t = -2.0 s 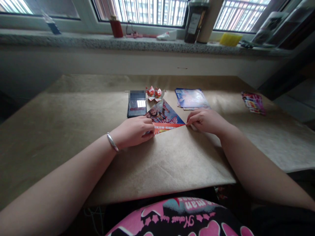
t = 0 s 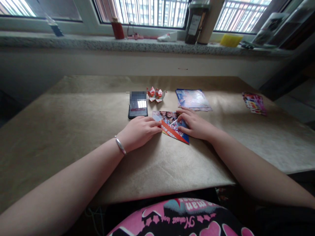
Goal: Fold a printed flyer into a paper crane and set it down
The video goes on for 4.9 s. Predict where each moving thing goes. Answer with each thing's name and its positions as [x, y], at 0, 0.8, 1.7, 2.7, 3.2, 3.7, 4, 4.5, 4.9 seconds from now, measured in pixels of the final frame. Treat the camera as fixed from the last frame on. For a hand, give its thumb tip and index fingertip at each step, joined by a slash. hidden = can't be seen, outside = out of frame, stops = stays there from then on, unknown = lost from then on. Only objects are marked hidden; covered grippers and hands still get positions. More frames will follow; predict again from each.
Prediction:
colorful folded flyer with orange stripe: [172, 125] [169, 127] [167, 124] [167, 121] [171, 122] [173, 121] stops
left hand: [157, 132]/[162, 131] [156, 132]/[159, 124] [162, 143]/[164, 125] [160, 137]/[163, 128] [159, 135]/[160, 133] [158, 136]/[165, 129] [159, 138]/[168, 127] [160, 137]/[165, 129] [161, 142]/[167, 127]
right hand: [179, 128]/[177, 123] [181, 123]/[178, 121] [179, 124]/[175, 125] [181, 124]/[178, 125] [181, 126]/[180, 129] [183, 122]/[187, 126] [182, 121]/[189, 125] [181, 122]/[186, 124] [183, 119]/[186, 121]

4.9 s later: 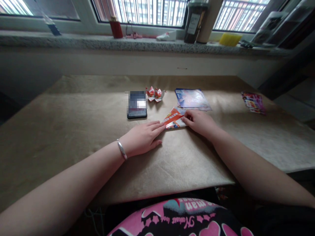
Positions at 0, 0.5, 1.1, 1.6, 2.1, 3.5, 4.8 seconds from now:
left hand: [162, 142]/[167, 127] [165, 145]/[172, 131] [164, 145]/[172, 131] [162, 143]/[170, 133] [161, 142]/[169, 135] [162, 138]/[167, 137] [158, 138]/[165, 138]
right hand: [183, 119]/[186, 121] [183, 117]/[185, 119] [183, 117]/[186, 120] [183, 117]/[180, 113] [169, 130]/[172, 129] stops

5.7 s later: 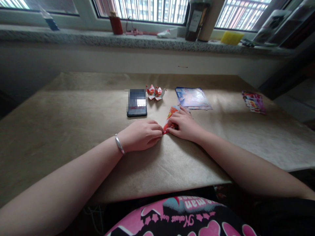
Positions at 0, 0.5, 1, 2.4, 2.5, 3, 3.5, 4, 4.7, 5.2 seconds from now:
left hand: [160, 137]/[162, 138] [161, 136]/[163, 136] [161, 137]/[163, 137] [160, 138]/[166, 136] [160, 137]/[166, 136] [160, 138]/[166, 135] [162, 137]/[165, 135] [160, 135]/[165, 134] [158, 131]/[162, 131] [157, 131]/[162, 131]
right hand: [166, 130]/[169, 128] [166, 130]/[168, 128] [166, 130]/[168, 129] [169, 130]/[168, 128] [170, 129]/[169, 129] [171, 131]/[167, 134] [173, 130]/[169, 134] [172, 131]/[168, 133] [168, 130]/[165, 131] [173, 129]/[171, 132]

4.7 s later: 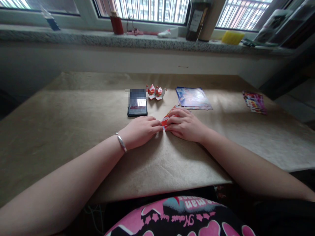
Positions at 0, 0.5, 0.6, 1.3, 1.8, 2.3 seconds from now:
right hand: [169, 130]/[165, 131] [173, 129]/[171, 132] [174, 129]/[171, 132] [169, 129]/[167, 129] [174, 129]/[172, 132] [175, 129]/[173, 131]

